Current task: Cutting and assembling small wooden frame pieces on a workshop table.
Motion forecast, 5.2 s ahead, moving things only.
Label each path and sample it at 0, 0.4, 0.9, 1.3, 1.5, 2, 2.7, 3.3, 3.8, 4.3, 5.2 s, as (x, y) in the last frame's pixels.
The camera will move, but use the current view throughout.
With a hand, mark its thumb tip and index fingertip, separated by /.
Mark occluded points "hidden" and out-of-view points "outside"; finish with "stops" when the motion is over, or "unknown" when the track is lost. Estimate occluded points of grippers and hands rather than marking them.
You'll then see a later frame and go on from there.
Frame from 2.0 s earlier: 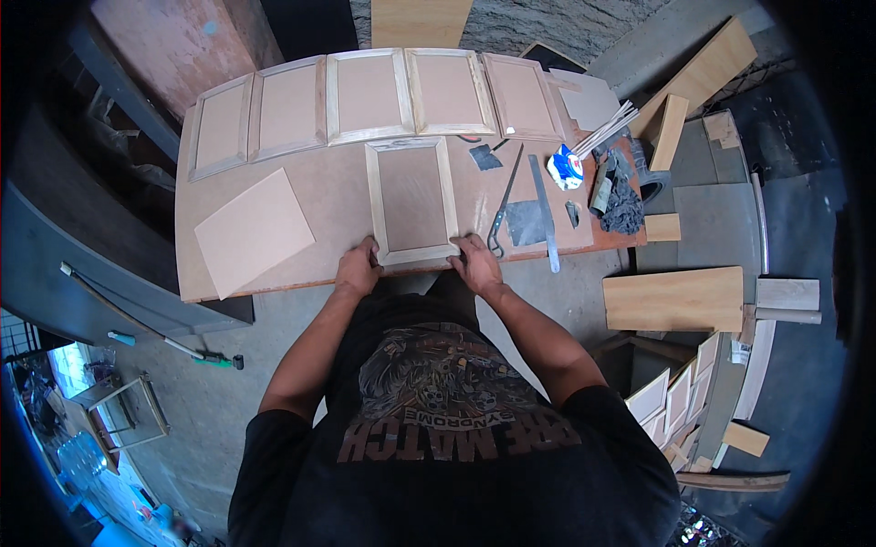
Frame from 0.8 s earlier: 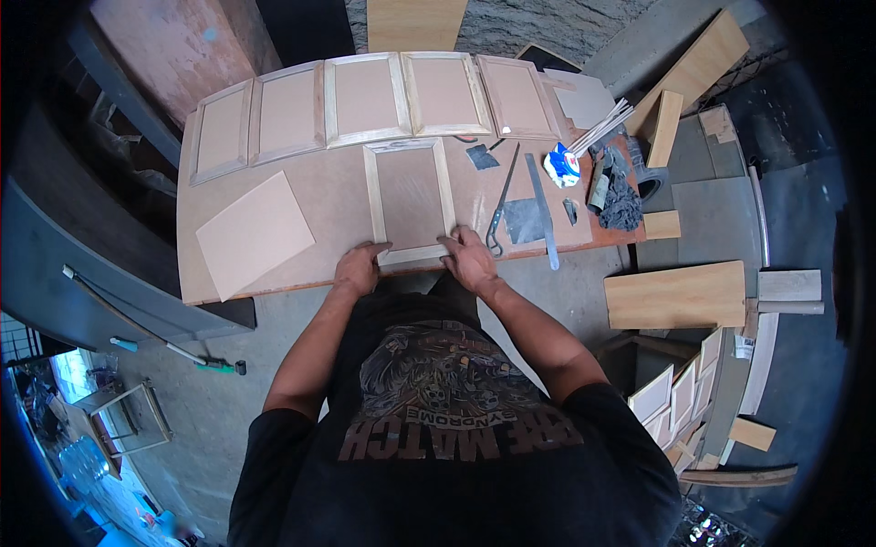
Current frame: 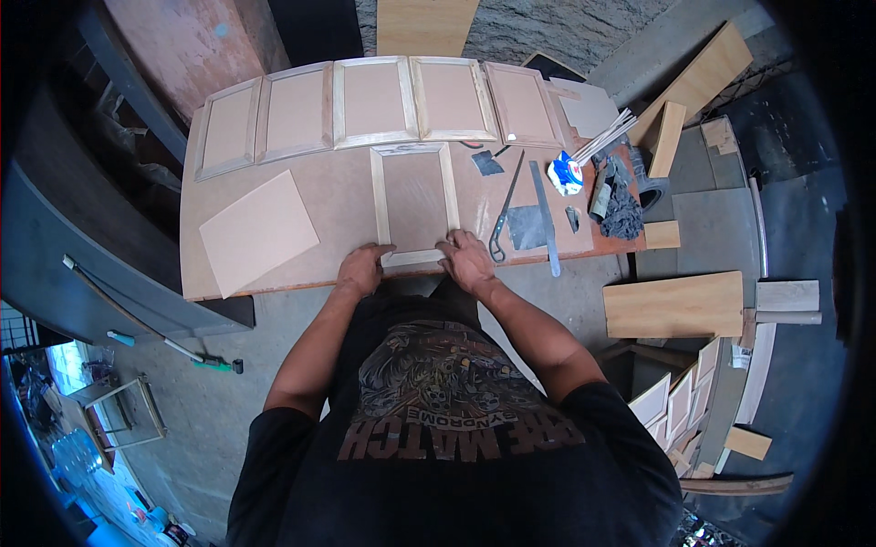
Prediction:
right hand: (443, 264)/(440, 247) (444, 265)/(440, 244) (461, 262)/(460, 237) (469, 260)/(447, 237) stops

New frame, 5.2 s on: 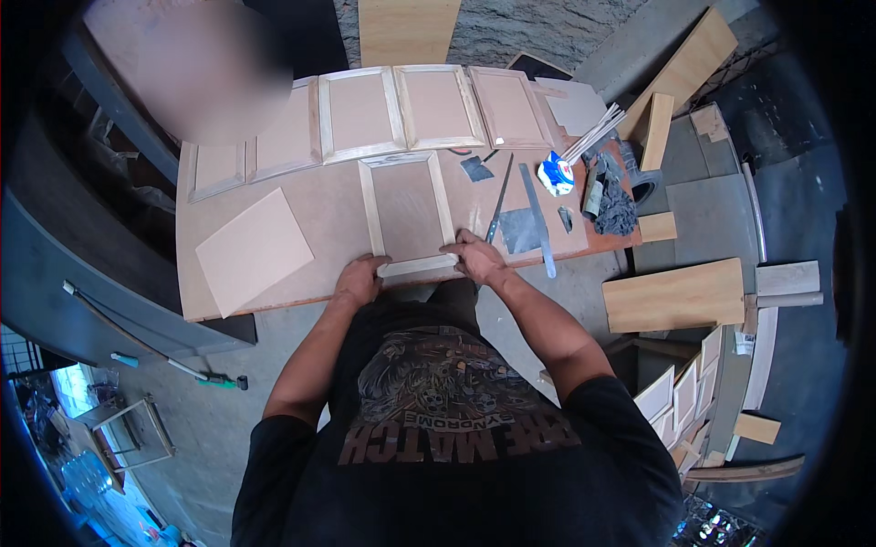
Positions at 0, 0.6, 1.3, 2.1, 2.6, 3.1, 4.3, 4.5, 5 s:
short mitered wooden strip: (418, 265) (415, 267) (413, 287) (348, 227) (360, 236) (358, 249) (383, 267) (389, 276) (452, 238)
long mitered wooden strip: (370, 213) (370, 213) (370, 213) (370, 213) (363, 210) (330, 227) (326, 236) (323, 237) (326, 230)
long mitered wooden strip: (441, 202) (441, 202) (441, 202) (441, 202) (437, 214) (384, 233) (342, 232) (337, 227) (353, 230)
left hand: (377, 281)/(388, 263) (376, 281)/(389, 261) (382, 269)/(375, 256) (368, 241)/(361, 247) (371, 262)/(353, 251) (365, 274)/(341, 260) (359, 247)/(375, 242) (380, 249)/(392, 235) (388, 296)/(384, 248)
right hand: (460, 267)/(442, 251) (454, 271)/(440, 253) (441, 301)/(443, 276) (428, 262)/(436, 238) (443, 275)/(440, 262) (425, 283)/(410, 276) (398, 282)/(397, 271) (381, 287)/(382, 279) (448, 266)/(443, 269)

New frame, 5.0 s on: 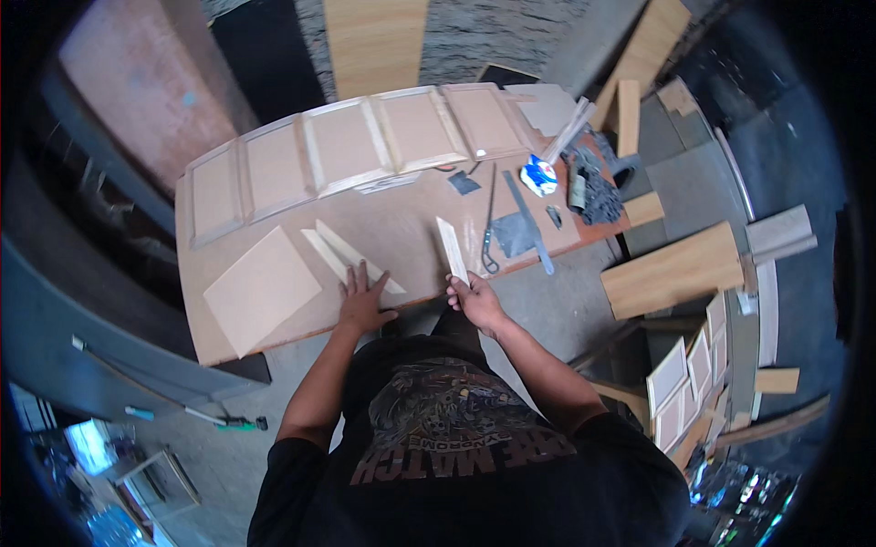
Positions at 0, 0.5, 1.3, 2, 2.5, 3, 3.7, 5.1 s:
short mitered wooden strip: (452, 250) (496, 244) (513, 259) (425, 267) (317, 398) (304, 418) (332, 419) (310, 408)
gray rag: (600, 196) (600, 196) (600, 196) (600, 196) (594, 200) (590, 204) (481, 196) (424, 281)
thin black-handled handsaw: (489, 222) (489, 222) (509, 210) (526, 208) stops
left hand: (398, 315)/(388, 270) (376, 299)/(368, 260) (366, 344)/(343, 318) (443, 250)/(436, 241) (307, 380)/(312, 376) (303, 395)/(311, 396) (338, 399)/(341, 399) (312, 393)/(320, 392)
right hand: (451, 278)/(447, 281) (483, 264)/(490, 261) (531, 260)/(534, 255) (479, 260)/(480, 230) (582, 215)/(605, 193) (584, 219)/(596, 207) (499, 214)/(495, 180) (439, 296)/(429, 284)

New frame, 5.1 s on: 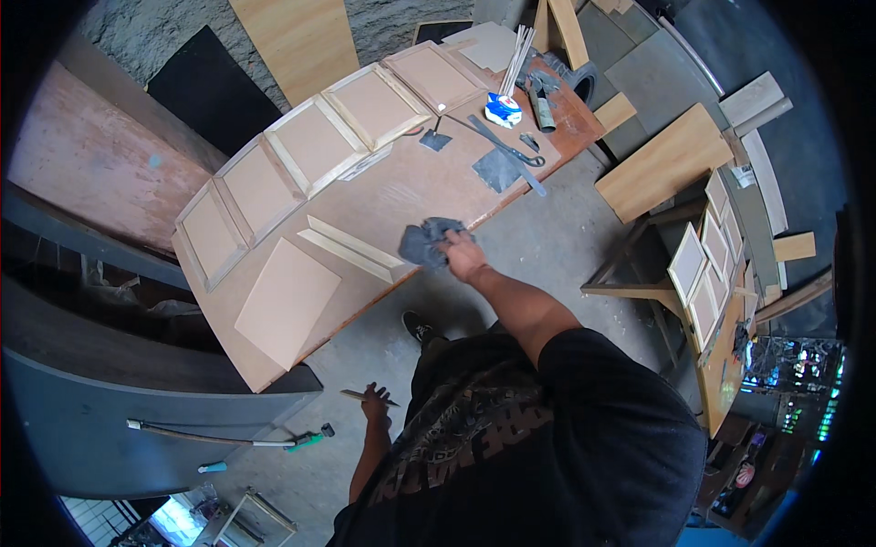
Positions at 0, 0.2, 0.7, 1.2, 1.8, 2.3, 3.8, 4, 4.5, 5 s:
short mitered wooden strip: (368, 398) (357, 408) (323, 389) (313, 408) (316, 362) (320, 293) (473, 168) (469, 171) (483, 161) (480, 151)
gray rag: (431, 242) (474, 209) (439, 244) (487, 208) (469, 241) (572, 137) (571, 122) stops
left hand: (365, 383)/(372, 380) (356, 392)/(363, 390) (327, 374)/(332, 371) (322, 389)/(323, 386) (318, 345)/(325, 347) (323, 284)/(329, 278) (374, 286)/(345, 284) (391, 271)/(361, 265) (431, 242)/(416, 228) (420, 258)/(405, 249)
right hand: (449, 250)/(436, 243) (487, 220)/(479, 211) (449, 266)/(449, 248) (497, 222)/(503, 216) (477, 250)/(485, 230) (580, 135)/(596, 145) (489, 189)/(489, 181) (486, 189)/(486, 180) (495, 180)/(497, 174) (494, 173)/(495, 168)

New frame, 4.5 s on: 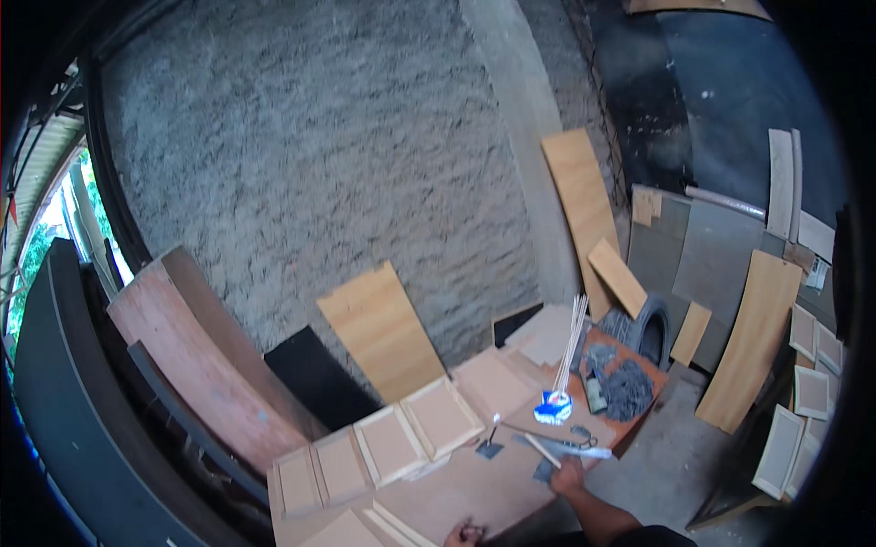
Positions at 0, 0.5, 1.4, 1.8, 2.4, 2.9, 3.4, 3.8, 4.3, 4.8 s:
short mitered wooden strip: (543, 451) (541, 442) (541, 444) (528, 462) (534, 458) (527, 452) (558, 434) (531, 462) (531, 457) (539, 452)
large gray sandpaper sheet: (546, 470) (546, 470) (546, 470) (546, 470) (520, 456) (518, 459) (519, 461) (492, 488) (470, 511) (480, 509)
left hand: (478, 529)/(469, 516) (467, 541)/(459, 532) (485, 527)/(478, 519) (477, 533)/(471, 525) (484, 527)/(476, 519) (480, 538)/(472, 530) outside/(466, 543) (471, 520)/(452, 514) (463, 528)/(452, 520) (492, 538)/(475, 525)
right hand: (554, 467)/(558, 460) (554, 460)/(558, 453) (554, 465)/(553, 458) (553, 471)/(550, 464) (539, 477)/(539, 478) (535, 469)/(547, 458) (538, 465)/(542, 465) (512, 500)/(522, 494) (532, 474)/(542, 467) (531, 463)/(515, 481)

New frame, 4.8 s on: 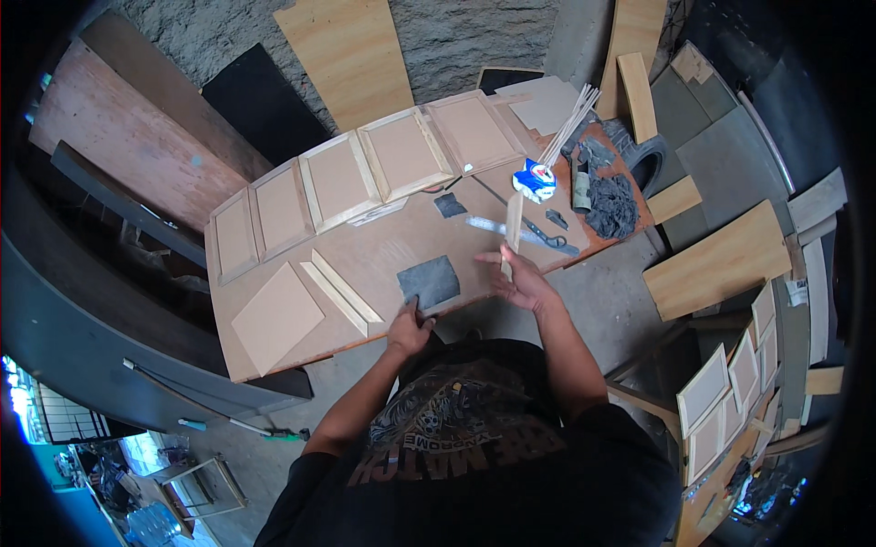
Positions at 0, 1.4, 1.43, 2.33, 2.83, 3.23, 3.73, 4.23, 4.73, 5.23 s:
short mitered wooden strip: (512, 232) (439, 272) (438, 272) (425, 281) (435, 289) (438, 303) (432, 294) (435, 286) (428, 285) (426, 293)
left hand: (434, 320)/(418, 299) (426, 299)/(399, 264) (429, 299)/(401, 263) (435, 302)/(403, 268) (430, 302)/(401, 264) (428, 300)/(403, 262) (429, 302)/(406, 262) (429, 303)/(408, 260) (428, 302)/(397, 261) (426, 302)/(400, 262)
right hand: (500, 242)/(476, 258) (456, 297)/(457, 272) (457, 297)/(457, 272) (429, 294)/(425, 280) (433, 296)/(432, 282) (436, 306)/(436, 294) (429, 300)/(426, 288) (431, 287)/(434, 281) (425, 286)/(423, 278) (424, 293)/(422, 285)

